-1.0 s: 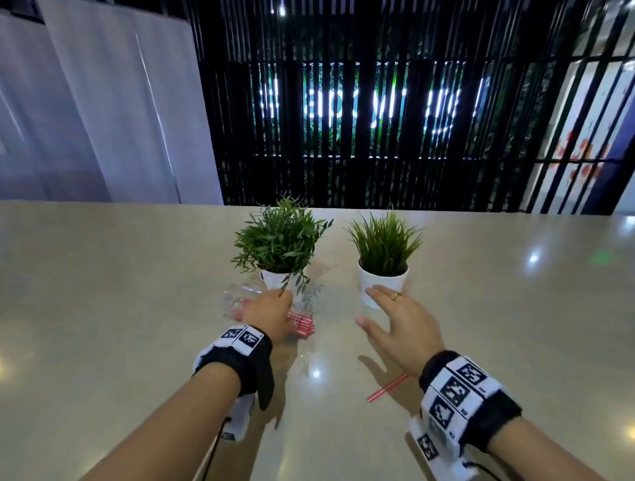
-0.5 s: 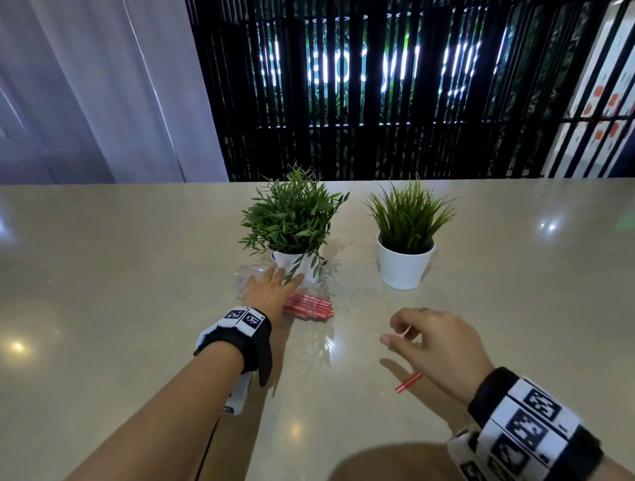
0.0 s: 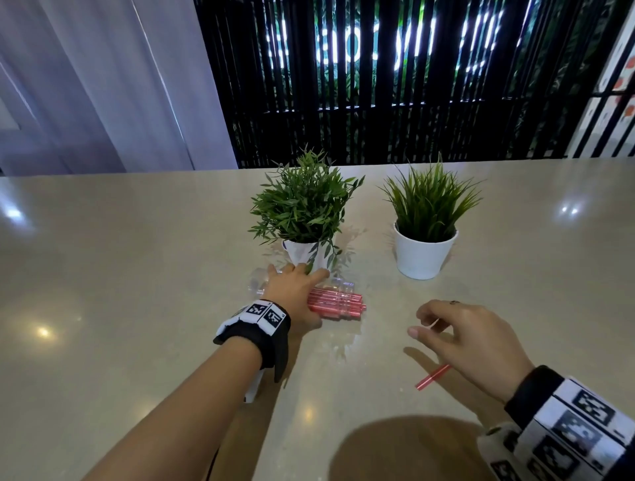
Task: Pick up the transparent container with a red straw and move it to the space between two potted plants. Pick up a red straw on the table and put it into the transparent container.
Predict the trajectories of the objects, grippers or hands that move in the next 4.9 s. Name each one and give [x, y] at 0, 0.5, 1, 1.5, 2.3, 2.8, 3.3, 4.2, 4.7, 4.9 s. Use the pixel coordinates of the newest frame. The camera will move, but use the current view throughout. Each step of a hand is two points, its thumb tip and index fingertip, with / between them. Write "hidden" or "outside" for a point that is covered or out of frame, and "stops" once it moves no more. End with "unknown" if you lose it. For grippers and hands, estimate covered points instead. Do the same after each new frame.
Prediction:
clear jar of red straws: [310, 296] [333, 278] [367, 263] [372, 271] [374, 305] [382, 323] [386, 327] [375, 316] [387, 308] [396, 313]
single red straw: [440, 371] [440, 371] [440, 371] [440, 371] [445, 371] [448, 375] [473, 250] [395, 250] hidden hidden
left hand: [320, 320]/[326, 276] [362, 276]/[344, 239] [391, 243]/[358, 219] [406, 267]/[368, 232] [403, 301]/[381, 264] [407, 316]/[388, 289] [414, 321]/[389, 289] [403, 310]/[380, 269] [417, 295]/[384, 254] [430, 303]/[398, 259]
right hand: [407, 323]/[413, 317] [425, 313]/[425, 318] [365, 307]/[377, 251] [363, 309]/[376, 257] [462, 367]/[473, 366] [467, 365]/[461, 373] [469, 245]/[465, 241] [382, 218]/[400, 234] [415, 262]/[422, 245] [403, 308]/[401, 263]

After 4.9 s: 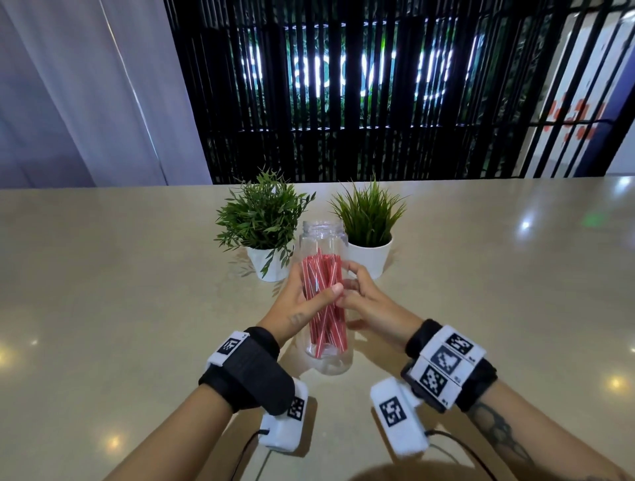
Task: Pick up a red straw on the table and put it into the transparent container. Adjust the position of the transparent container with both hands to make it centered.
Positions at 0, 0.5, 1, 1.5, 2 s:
clear jar of red straws: [324, 298] [330, 254] [324, 253] [320, 256] [319, 257]
left hand: [345, 286]/[329, 257] [327, 264]/[316, 235] [298, 274]/[307, 237] [309, 274]/[302, 243] [312, 281]/[301, 243]
right hand: [329, 293]/[332, 259] [327, 264]/[341, 230] [325, 266]/[327, 233] [320, 274]/[333, 240] [314, 279]/[326, 247]

